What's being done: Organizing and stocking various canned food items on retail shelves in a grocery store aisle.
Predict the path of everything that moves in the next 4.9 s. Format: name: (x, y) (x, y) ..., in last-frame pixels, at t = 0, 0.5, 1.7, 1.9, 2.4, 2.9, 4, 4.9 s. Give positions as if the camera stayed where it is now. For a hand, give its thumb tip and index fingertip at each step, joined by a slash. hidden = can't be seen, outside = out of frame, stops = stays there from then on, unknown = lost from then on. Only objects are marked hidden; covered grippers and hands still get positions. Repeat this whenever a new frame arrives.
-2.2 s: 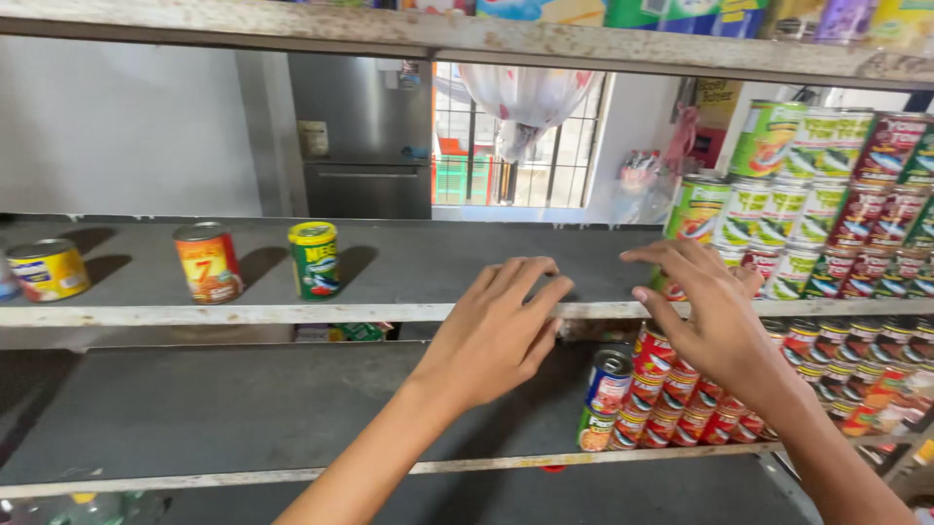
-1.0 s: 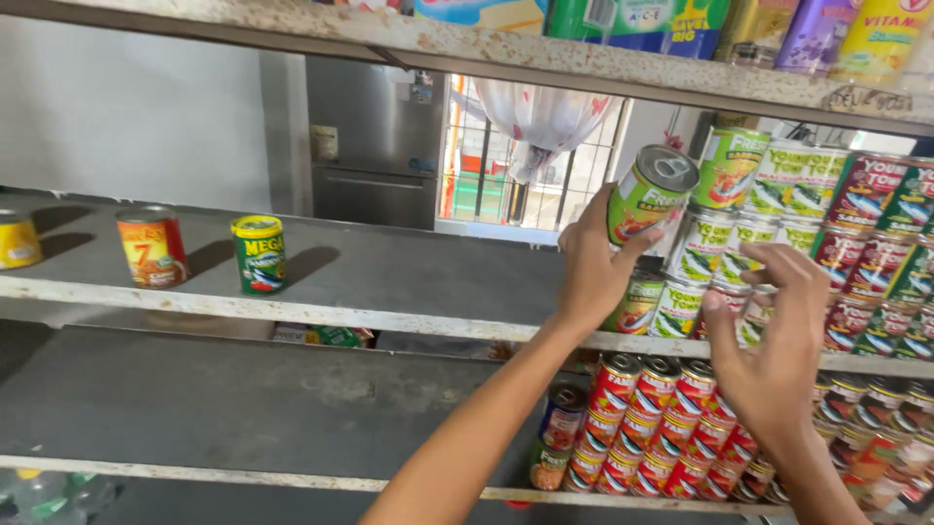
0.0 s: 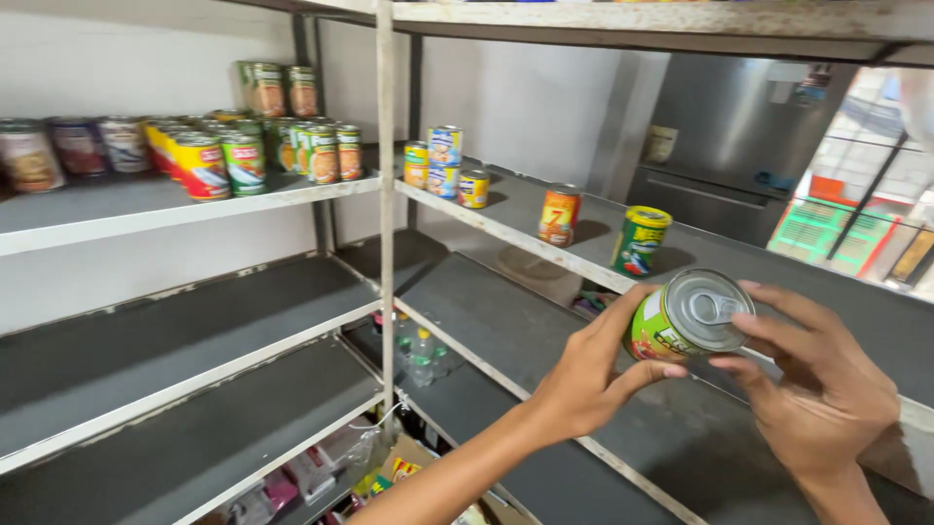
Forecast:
green Fresca sardines can: (689, 316) (463, 268) (285, 152) (279, 150) (262, 141) (256, 135) (249, 127) hidden
left hand: (679, 372)/(660, 286) (475, 308)/(445, 255) (278, 193)/(253, 146) (276, 190)/(249, 142) (274, 190)/(246, 143) (274, 191)/(246, 144) (277, 192)/(249, 145) (569, 333)/(585, 304)
right hand: (724, 348)/(746, 316) (474, 304)/(502, 237) (284, 164)/(294, 131) (280, 163)/(287, 131) (285, 154)/(267, 125) (275, 152)/(257, 118) (302, 180)/(288, 149) (656, 396)/(664, 370)

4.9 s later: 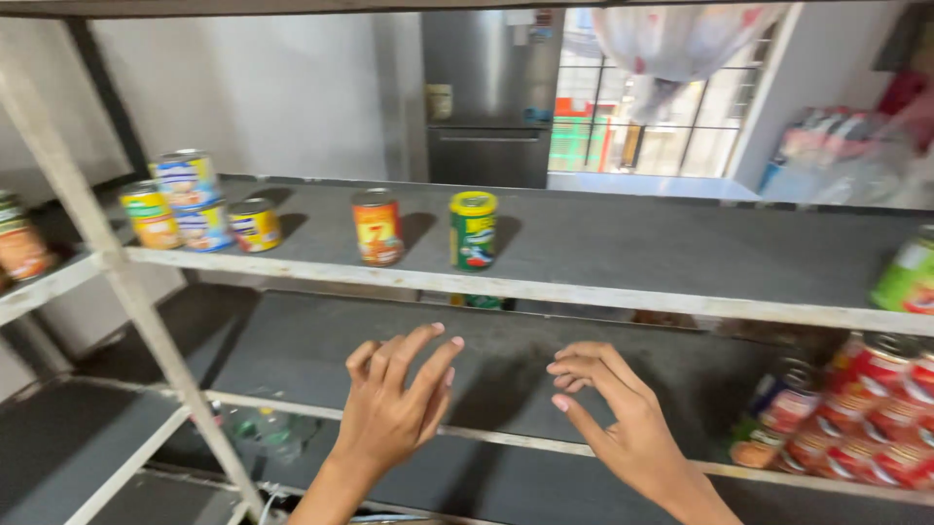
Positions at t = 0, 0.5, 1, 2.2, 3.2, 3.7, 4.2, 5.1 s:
green Fresca sardines can: (909, 276) (909, 276) (933, 260) (751, 376) outside outside outside outside
left hand: (445, 374)/(451, 339) (785, 355)/(803, 310) outside/(910, 217) (790, 438)/(743, 346) outside outside outside outside
right hand: (558, 401)/(555, 370) (879, 391)/(882, 361) outside (764, 410)/(760, 377) outside outside outside outside

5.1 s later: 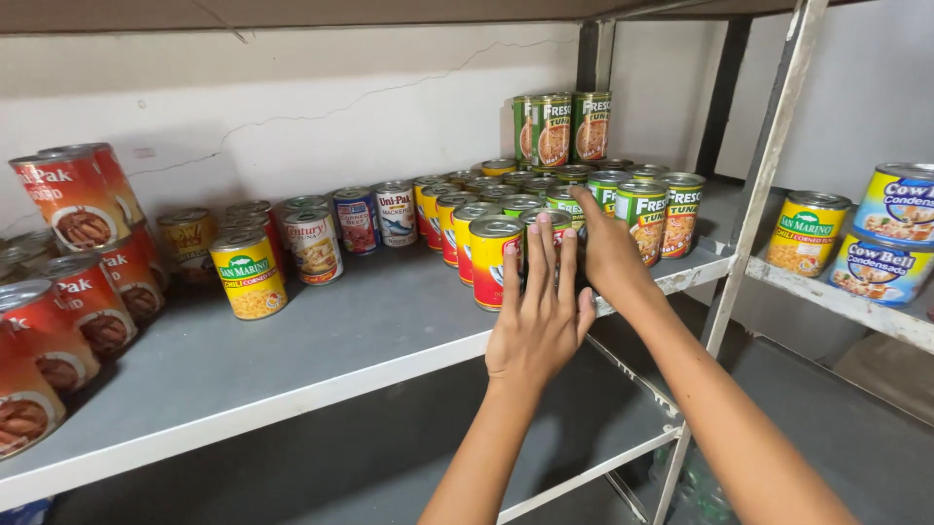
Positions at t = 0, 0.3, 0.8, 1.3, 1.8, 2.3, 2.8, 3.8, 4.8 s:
green Fresca sardines can: (566, 219) (572, 216) (595, 229) stops
blue corned beef can: hidden hidden hidden hidden hidden hidden hidden outside (414, 281)
left hand: (584, 288)/(562, 225) (587, 287)/(565, 225) (584, 290)/(567, 227) outside/(861, 479) unknown
right hand: (584, 233)/(574, 190) (580, 230)/(590, 183) (606, 362)/(620, 292) outside unknown

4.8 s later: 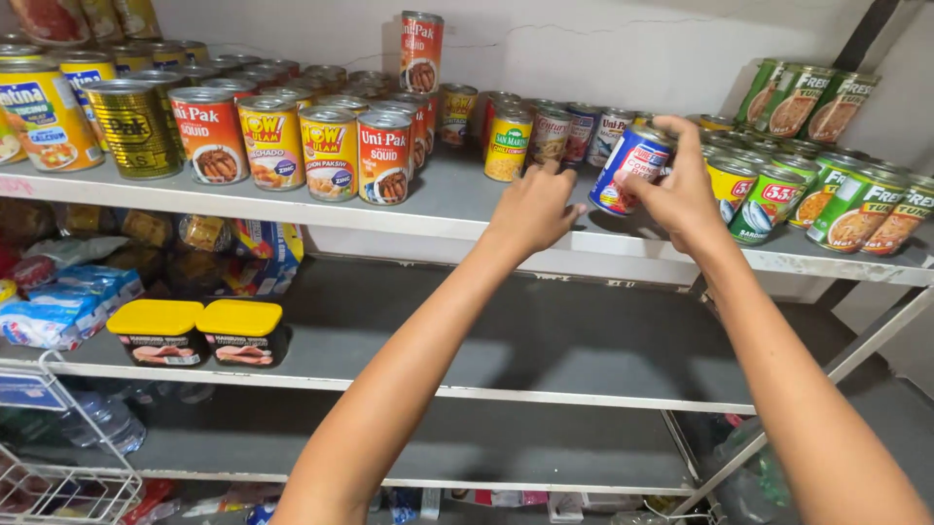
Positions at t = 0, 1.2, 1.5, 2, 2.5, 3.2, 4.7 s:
blue corned beef can: (632, 171) (582, 146) (576, 145) (578, 143) stops
left hand: (588, 213)/(567, 185) (559, 209)/(543, 203) (564, 207)/(546, 205) (564, 211)/(542, 201) (567, 200)/(546, 202) (613, 292)/(601, 235) unknown
right hand: (620, 177)/(657, 119) (576, 165)/(598, 117) (582, 153)/(589, 109) (575, 171)/(613, 109) (580, 214)/(593, 185) (683, 432)/(708, 370) unknown

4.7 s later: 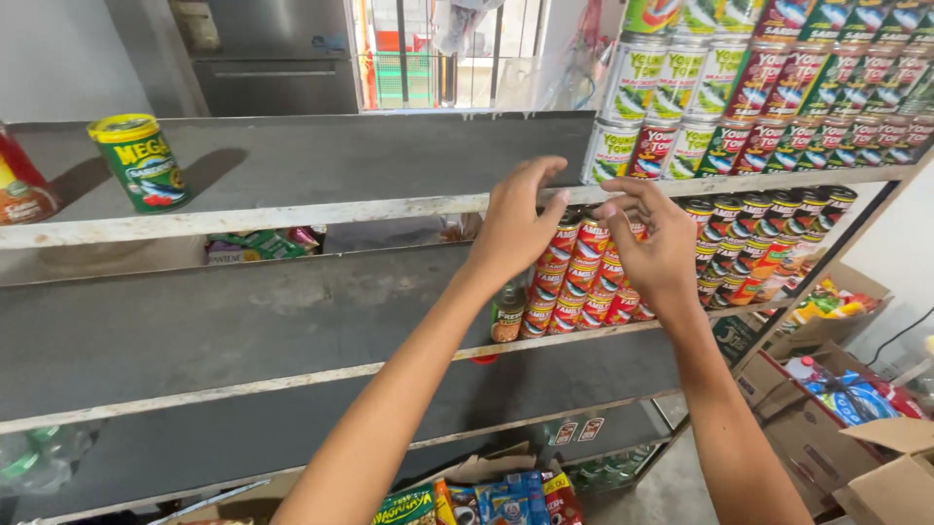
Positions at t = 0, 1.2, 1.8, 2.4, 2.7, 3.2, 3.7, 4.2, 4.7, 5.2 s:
green Fresca sardines can: (652, 13) outside (337, 103) outside outside outside outside outside outside outside
left hand: (564, 194)/(562, 165) outside/(587, 3) (375, 139)/(342, 112) outside outside outside outside outside outside outside
right hand: (609, 206)/(609, 182) (646, 189)/(639, 177) (398, 145)/(399, 88) outside outside outside outside outside outside outside

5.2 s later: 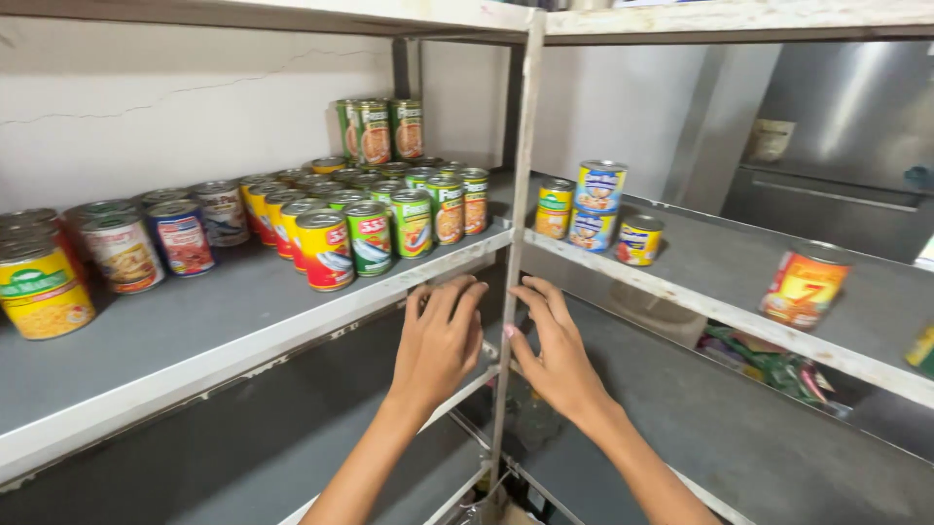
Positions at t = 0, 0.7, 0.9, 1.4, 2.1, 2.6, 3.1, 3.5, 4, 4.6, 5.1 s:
white Young's Town mackerel can: hidden hidden hidden hidden hidden hidden hidden hidden outside (543, 435) (273, 259)
left hand: (475, 321)/(479, 281) outside outside unknown
right hand: (511, 329)/(514, 288) outside unknown

